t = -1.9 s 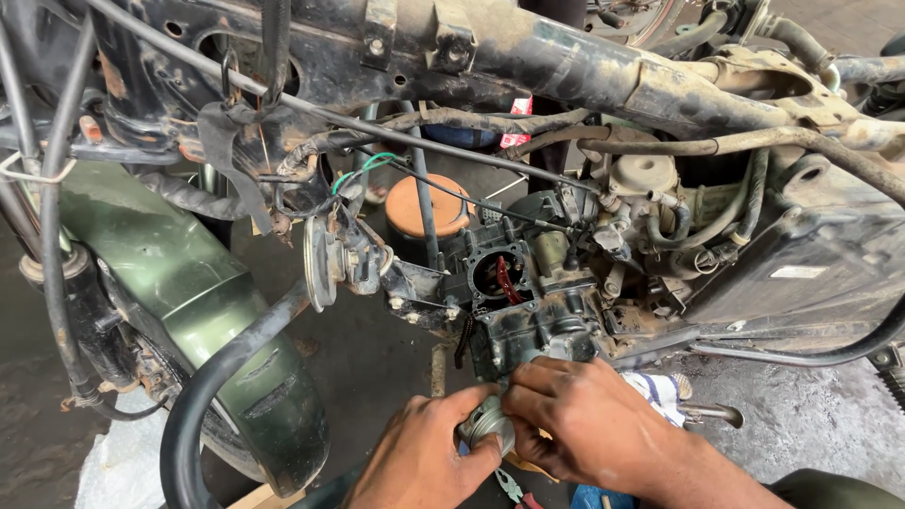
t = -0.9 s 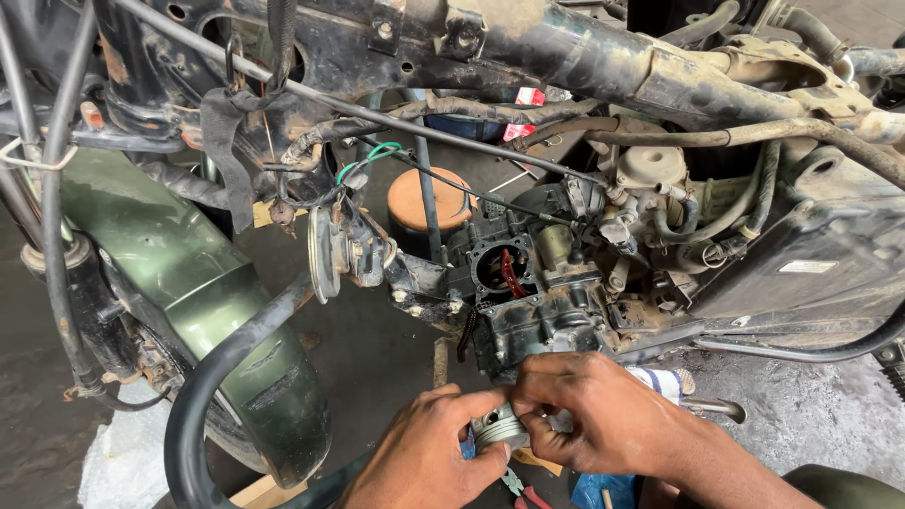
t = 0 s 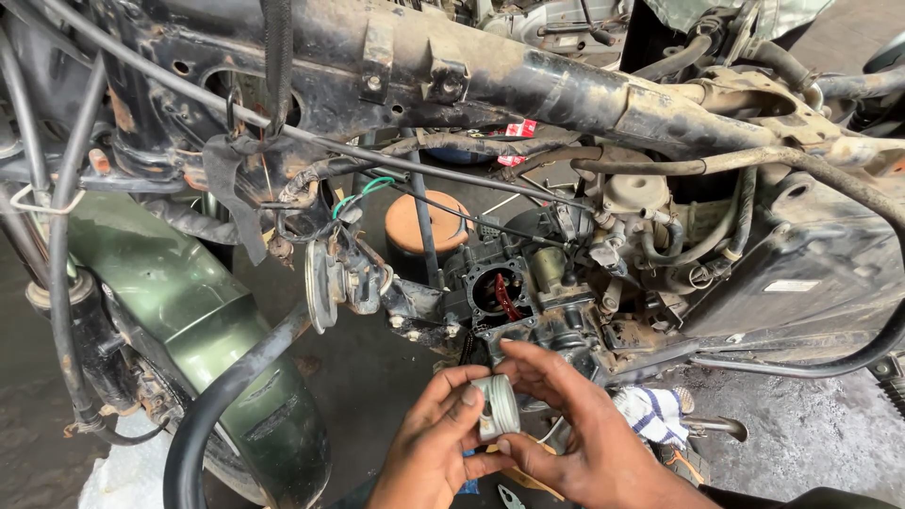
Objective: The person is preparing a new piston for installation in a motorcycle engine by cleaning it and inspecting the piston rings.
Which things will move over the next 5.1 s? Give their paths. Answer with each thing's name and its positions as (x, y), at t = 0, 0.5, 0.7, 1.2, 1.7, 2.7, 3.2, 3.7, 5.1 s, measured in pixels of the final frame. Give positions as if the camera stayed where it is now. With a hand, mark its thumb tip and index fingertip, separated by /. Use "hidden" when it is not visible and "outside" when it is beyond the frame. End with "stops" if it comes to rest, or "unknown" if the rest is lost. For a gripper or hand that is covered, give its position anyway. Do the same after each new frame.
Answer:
silver piston: (496, 406) (507, 412) (507, 410) (481, 388) (457, 362) (439, 347) (428, 350) (472, 370) (480, 354)
green-handled yellow screwdriver: hidden hidden hidden outside outside (499, 464) (570, 393) (823, 112) hidden
left hand: (479, 394)/(485, 373) (494, 416)/(494, 372) (506, 430)/(497, 377) (488, 417)/(477, 359) (462, 393)/(451, 335) (445, 375)/(434, 324) (434, 373)/(411, 322) (477, 390)/(459, 339) (482, 372)/(471, 330)
right hand: (506, 450)/(503, 344) (528, 460)/(512, 349) (523, 459)/(509, 357) (546, 403)/(534, 318) outside unknown

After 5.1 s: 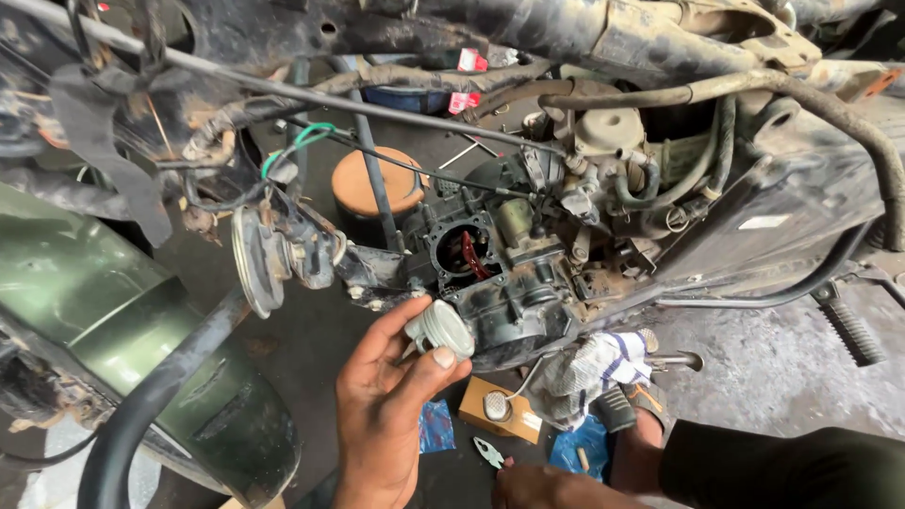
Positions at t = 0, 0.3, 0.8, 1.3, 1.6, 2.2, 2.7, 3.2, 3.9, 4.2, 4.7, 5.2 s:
silver piston: (441, 331) (429, 325) (430, 322) (429, 318) (432, 319) (458, 365) (508, 394) (506, 389) (513, 379) (517, 385) stops
thin piston ring: hidden hidden (505, 422) (503, 420) (506, 417) (514, 408) (534, 387) stops
left hand: (444, 351)/(430, 304) (432, 345)/(419, 297) (431, 338)/(416, 293) (432, 334)/(420, 290) (434, 335)/(422, 291) (449, 385)/(449, 325) (499, 416)/(504, 358) (494, 407)/(502, 351) (504, 402)/(504, 339) (511, 410)/(509, 345) (503, 408)/(512, 345) (497, 407)/(512, 344)
right hand: (520, 486)/(508, 486) (516, 420)/(525, 423) (513, 422)/(522, 418) (517, 417)/(520, 416) (513, 425)/(511, 419) (518, 472)/(478, 465) (555, 372)/(537, 361) (544, 372)/(529, 361) (550, 368)/(534, 355) (550, 372)/(534, 356) (553, 371)/(540, 353) (556, 374)/(543, 360)

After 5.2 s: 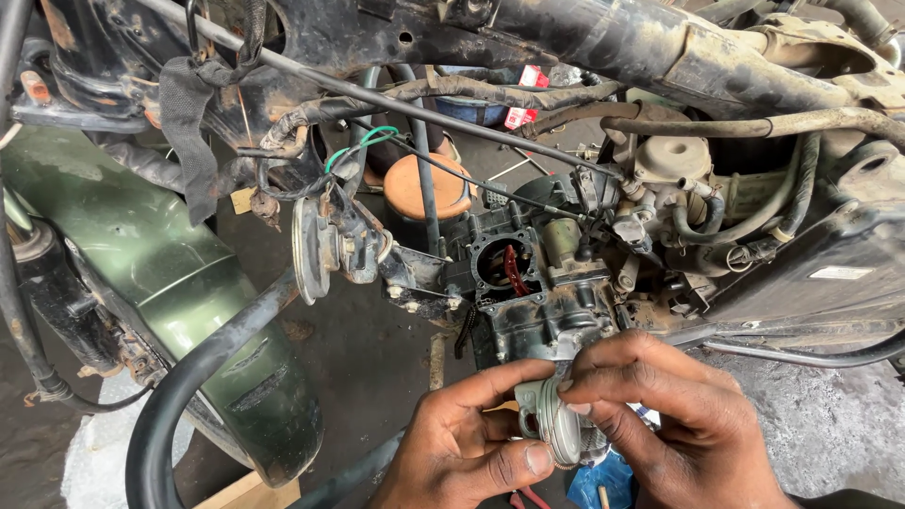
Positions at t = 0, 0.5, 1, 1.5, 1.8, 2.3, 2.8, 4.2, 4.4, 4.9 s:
left hand: (529, 440)/(544, 374) (532, 444)/(544, 379) (556, 465)/(555, 379) (559, 466)/(557, 381) (557, 463)/(555, 378) (556, 458)/(555, 379) (555, 463)/(551, 377) (553, 458)/(550, 378) (551, 455)/(549, 376) (550, 451)/(544, 365)
right hand: (590, 413)/(577, 397) (582, 408)/(572, 393) (591, 397)/(582, 388) (594, 395)/(581, 383) (591, 398)/(579, 386) (593, 399)/(582, 390) (593, 396)/(580, 384) stops

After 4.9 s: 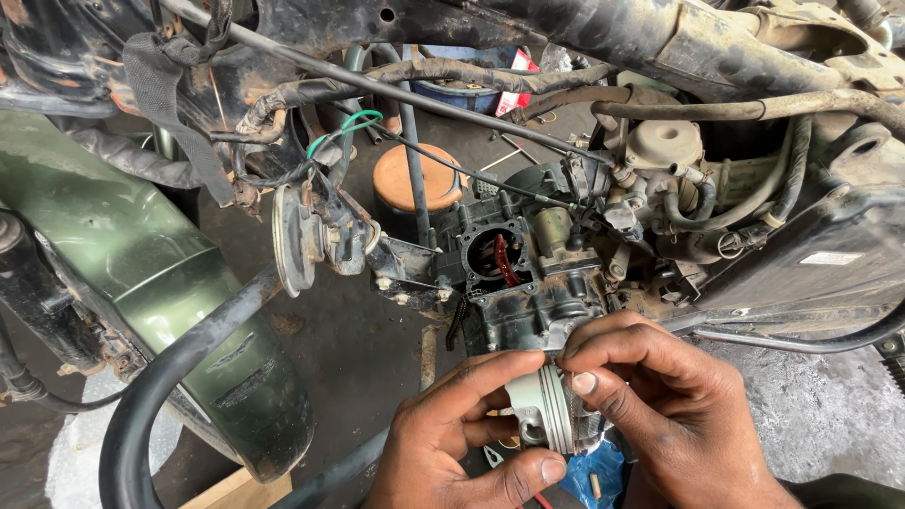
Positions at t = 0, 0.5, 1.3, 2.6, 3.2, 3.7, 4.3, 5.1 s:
thin piston ring: (573, 409) (583, 411) (579, 410) (562, 415) (556, 414) (550, 412) (552, 408) (556, 400)
left hand: (546, 448)/(539, 360) (544, 454)/(537, 369) (544, 453)/(538, 371) (543, 457)/(538, 369) (541, 455)/(535, 366) (538, 446)/(528, 366) (538, 451)/(531, 365) (525, 449)/(531, 364)
right hand: (588, 386)/(576, 376) (593, 380)/(583, 370) (592, 386)/(582, 375) (585, 397)/(578, 385) (585, 405)/(577, 387) (578, 400)/(573, 384) (578, 397)/(574, 381) (573, 377)/(564, 362)

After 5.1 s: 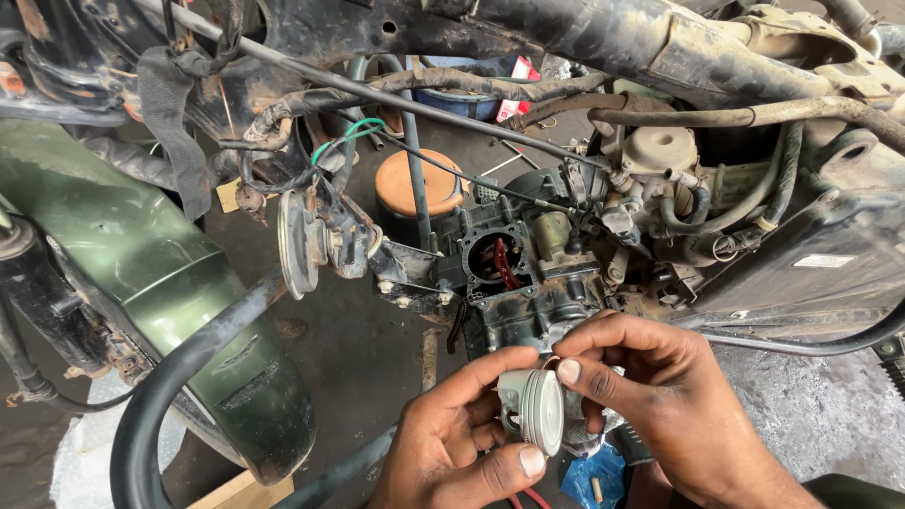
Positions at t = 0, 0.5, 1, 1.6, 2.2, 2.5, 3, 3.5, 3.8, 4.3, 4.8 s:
silver piston: (532, 407) (535, 411) (532, 407) (538, 410) (541, 416) (539, 413) (535, 417) (529, 407) (501, 380) (490, 377) (487, 382)
thin piston ring: (553, 396) (549, 410) (546, 404) (554, 409) (559, 414) (556, 410) (554, 414) (544, 406) (514, 377) (499, 369) (492, 369)
left hand: (521, 441)/(529, 361) (521, 438)/(531, 362) (537, 438)/(527, 358) (543, 447)/(523, 360) (543, 452)/(524, 365) (542, 447)/(525, 367) (544, 451)/(527, 372) (534, 446)/(514, 367) (515, 411)/(484, 349) (494, 387)/(461, 353) (497, 393)/(455, 356)
right hand: (570, 373)/(561, 359) (574, 377)/(557, 368) (572, 386)/(550, 367) (576, 400)/(547, 376) (573, 405)/(545, 388) (560, 411)/(545, 384) (559, 418)/(541, 400) (556, 405)/(532, 385) (540, 431)/(530, 382) (531, 417)/(536, 400) (529, 412)/(533, 393)

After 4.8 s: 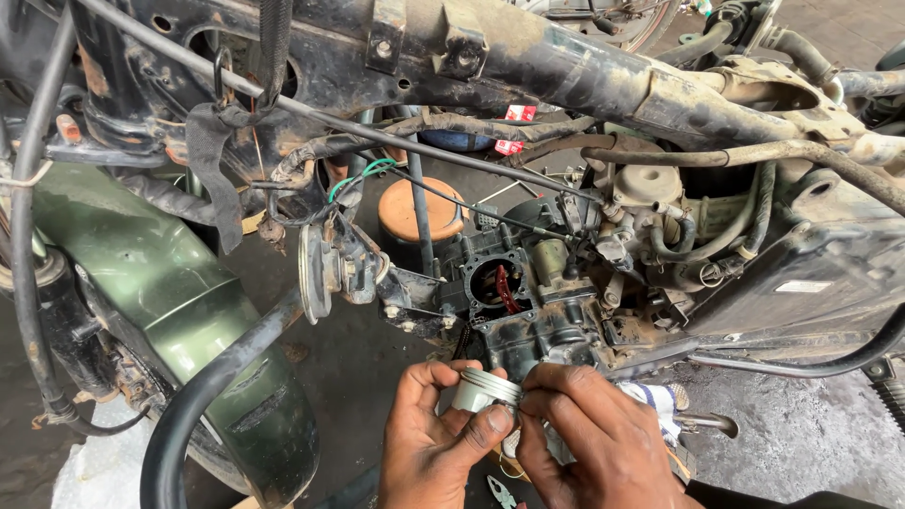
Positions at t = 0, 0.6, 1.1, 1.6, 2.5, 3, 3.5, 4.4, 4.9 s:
thin piston ring: (491, 383) (498, 385) (497, 384) (494, 382) (494, 380) (503, 381) (509, 388) (500, 378) (499, 378)
left hand: (496, 406)/(456, 372) (497, 404)/(462, 372) (498, 402)/(469, 363) (491, 399)/(465, 358) (492, 403)/(473, 354) (498, 406)/(478, 349) (490, 400)/(482, 342) (449, 375)/(503, 368) (444, 371)/(493, 347)
right hand: (526, 423)/(529, 404) (530, 420)/(537, 409) (530, 417)/(539, 410) (524, 420)/(532, 404) (528, 420)/(526, 405) (528, 422)/(530, 376) (523, 439)/(504, 365) (539, 409)/(538, 376) (526, 416)/(537, 395)

